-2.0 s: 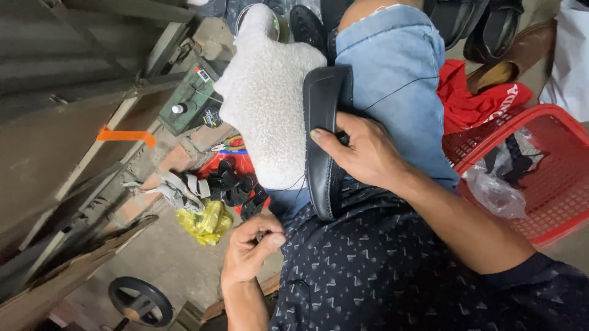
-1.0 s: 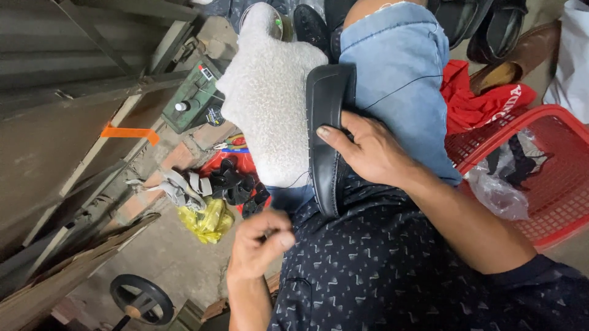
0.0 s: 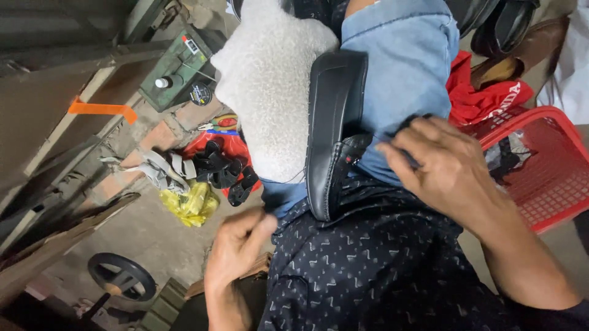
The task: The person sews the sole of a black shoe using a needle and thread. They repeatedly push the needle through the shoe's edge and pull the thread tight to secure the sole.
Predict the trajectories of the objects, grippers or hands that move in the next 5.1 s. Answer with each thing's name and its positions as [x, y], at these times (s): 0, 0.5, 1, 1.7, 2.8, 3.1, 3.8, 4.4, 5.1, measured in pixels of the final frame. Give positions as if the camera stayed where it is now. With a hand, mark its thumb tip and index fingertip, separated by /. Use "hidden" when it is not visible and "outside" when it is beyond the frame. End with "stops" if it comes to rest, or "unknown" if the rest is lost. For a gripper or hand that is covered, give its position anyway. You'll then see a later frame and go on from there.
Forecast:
sewing awl needle: [249, 228] [254, 214] [259, 199] [268, 195] [293, 219] [276, 216] [280, 209] stops
black thread: [294, 177] [398, 91] [296, 171] [421, 88] [426, 91] [295, 172] stops
left hand: [273, 223]/[255, 244] [272, 182]/[275, 176] [286, 190]/[276, 207] [297, 181]/[291, 192] [321, 221]/[311, 178] [303, 194]/[293, 220] [295, 180]/[295, 167] [308, 210]/[297, 162] [298, 181]/[295, 194]
right hand: [382, 150]/[396, 150] [445, 50]/[470, 75] [321, 131]/[337, 105] [341, 135]/[330, 119] [341, 140]/[331, 126] stops

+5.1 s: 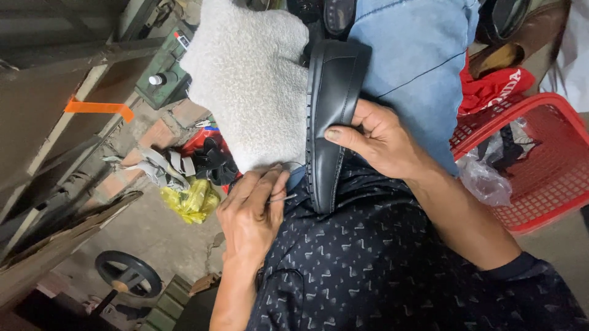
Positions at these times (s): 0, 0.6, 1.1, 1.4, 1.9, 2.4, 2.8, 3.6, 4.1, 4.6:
sewing awl needle: [273, 201] [258, 221] [263, 199] [265, 201] [268, 199] [265, 206] [269, 203] [263, 205] [240, 193] [270, 213]
black thread: [291, 164] [289, 165] [292, 162] [290, 163] [290, 159] [288, 165] [292, 164] [289, 164] [292, 166] [298, 178]
left hand: [288, 174]/[286, 187] [283, 204]/[275, 219] [283, 180]/[281, 150] [279, 175]/[285, 188] [287, 187]/[275, 145] [287, 184]/[281, 207] [293, 171]/[287, 167] [287, 185]/[281, 203] [272, 177]/[272, 177] [302, 207]/[306, 211]

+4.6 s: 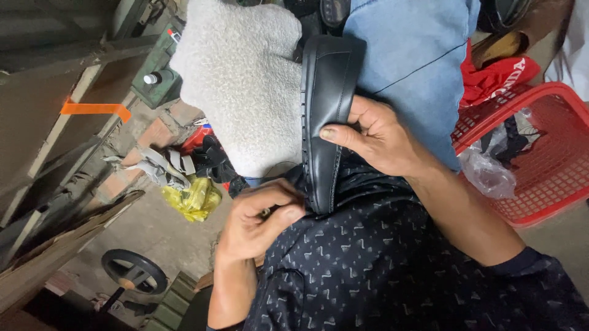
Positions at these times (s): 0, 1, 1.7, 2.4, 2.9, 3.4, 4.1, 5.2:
sewing awl needle: [266, 213] [274, 202] [278, 199] [183, 228] [164, 247] [142, 234] outside [209, 191]
black thread: [294, 177] [291, 166] [294, 167] [276, 175] [243, 192] [275, 173] [289, 186] [272, 161]
left hand: [299, 207]/[303, 211] [294, 179]/[288, 186] [296, 172]/[294, 157] [213, 226]/[216, 235] [194, 242]/[195, 233] [163, 220]/[170, 211] [45, 319]/[75, 330] [234, 175]/[231, 171]
right hand: [329, 131]/[316, 116] [327, 131]/[315, 116] [330, 131]/[316, 115] [318, 145]/[316, 128] [343, 138]/[331, 114] [344, 145]/[338, 141] [357, 150]/[348, 147] [361, 116]/[354, 87]

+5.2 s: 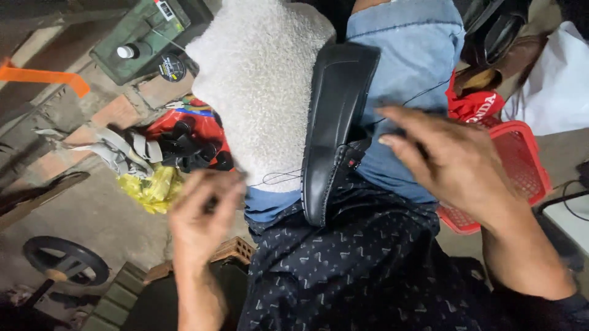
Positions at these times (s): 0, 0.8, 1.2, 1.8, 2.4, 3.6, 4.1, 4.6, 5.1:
black leather loafer: [337, 131] [337, 131] [337, 131] [337, 131] [332, 124] [332, 57] [352, 56] [345, 59] [342, 83]
sewing awl needle: [210, 204] [253, 209] [261, 220] [275, 224] [294, 220] [337, 172] [341, 168] [327, 164] [315, 161]
black thread: [281, 176] [407, 104] [298, 180] [414, 98] hidden hidden hidden hidden hidden
left hand: [238, 187]/[234, 182] [277, 195]/[278, 179] [281, 204]/[295, 187] [293, 201]/[300, 181] [328, 221]/[302, 166] [323, 210]/[327, 182] [325, 204]/[331, 175] [312, 201]/[318, 174] [299, 191]/[310, 160]
right hand: [386, 147]/[382, 117] [504, 51]/[518, 70] outside outside/[482, 15] [380, 197]/[367, 160] [380, 137]/[339, 144] [365, 147]/[339, 107] [351, 148]/[338, 103] [332, 150]/[333, 147]

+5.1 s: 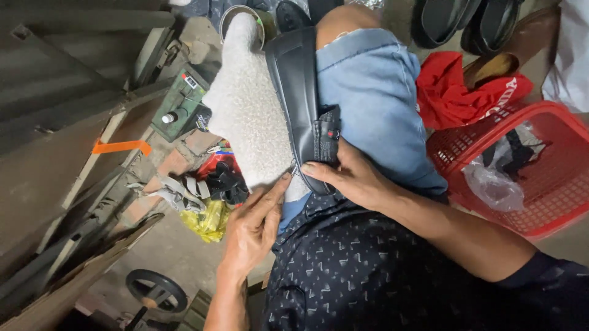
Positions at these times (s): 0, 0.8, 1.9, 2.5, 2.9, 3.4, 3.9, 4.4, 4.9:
black leather loafer: [303, 109] [301, 94] [301, 153] [301, 153] [301, 153] [319, 150] [340, 138] [335, 139] [342, 139]
sewing awl needle: [289, 177] [291, 151] [269, 195] [270, 201] [268, 200] [266, 201] [272, 201] [277, 205] [281, 208]
black thread: hidden hidden hidden [355, 121] [308, 145] [307, 157] [307, 164] [307, 169] [291, 183]
left hand: [278, 204]/[285, 177] [283, 164]/[295, 145] [262, 209]/[275, 190] [258, 216]/[273, 199] [259, 216]/[271, 197] [256, 215]/[272, 201] [264, 220]/[278, 204] [281, 218]/[305, 199] [283, 228]/[300, 200]
right hand: [303, 166]/[308, 162] [300, 148]/[303, 146] [350, 159]/[348, 148] [422, 116]/[380, 120] [344, 135]/[327, 146] [319, 160]/[307, 163] [346, 153]/[330, 156] [341, 155]/[329, 160] [345, 156]/[331, 156]

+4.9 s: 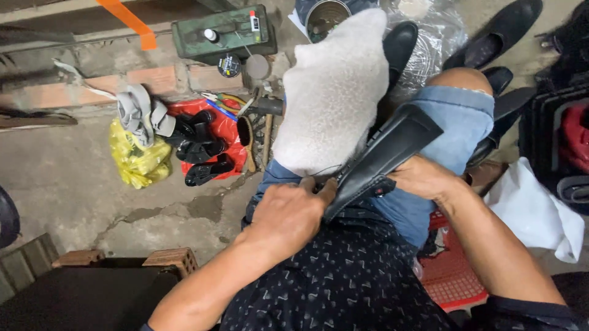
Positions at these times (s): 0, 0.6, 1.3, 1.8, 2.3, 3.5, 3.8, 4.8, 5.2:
black leather loafer: [381, 162] [372, 153] [373, 149] [380, 149] [380, 152] [373, 156] [375, 156] [379, 153] [379, 153]
sewing awl needle: [318, 187] [285, 180] [248, 173] [262, 182] [288, 205] hidden hidden [327, 186] [247, 200]
black thread: [324, 171] [325, 170] [316, 171] [317, 165] [324, 184] [319, 177] [325, 176] [437, 154] [442, 153]
left hand: [315, 204]/[338, 189] [307, 189]/[316, 188] [271, 186]/[237, 186] [287, 185]/[289, 175] [311, 208]/[312, 209] [296, 233]/[272, 249] [276, 206]/[256, 219] [329, 177]/[331, 159] [263, 208]/[253, 214]
right hand: [374, 176]/[360, 170] [392, 166]/[368, 154] [386, 156]/[372, 149] [389, 162]/[384, 151] [370, 159]/[365, 167] [366, 156]/[355, 152] [375, 165]/[373, 163] [462, 153]/[463, 146] [410, 172]/[410, 164]

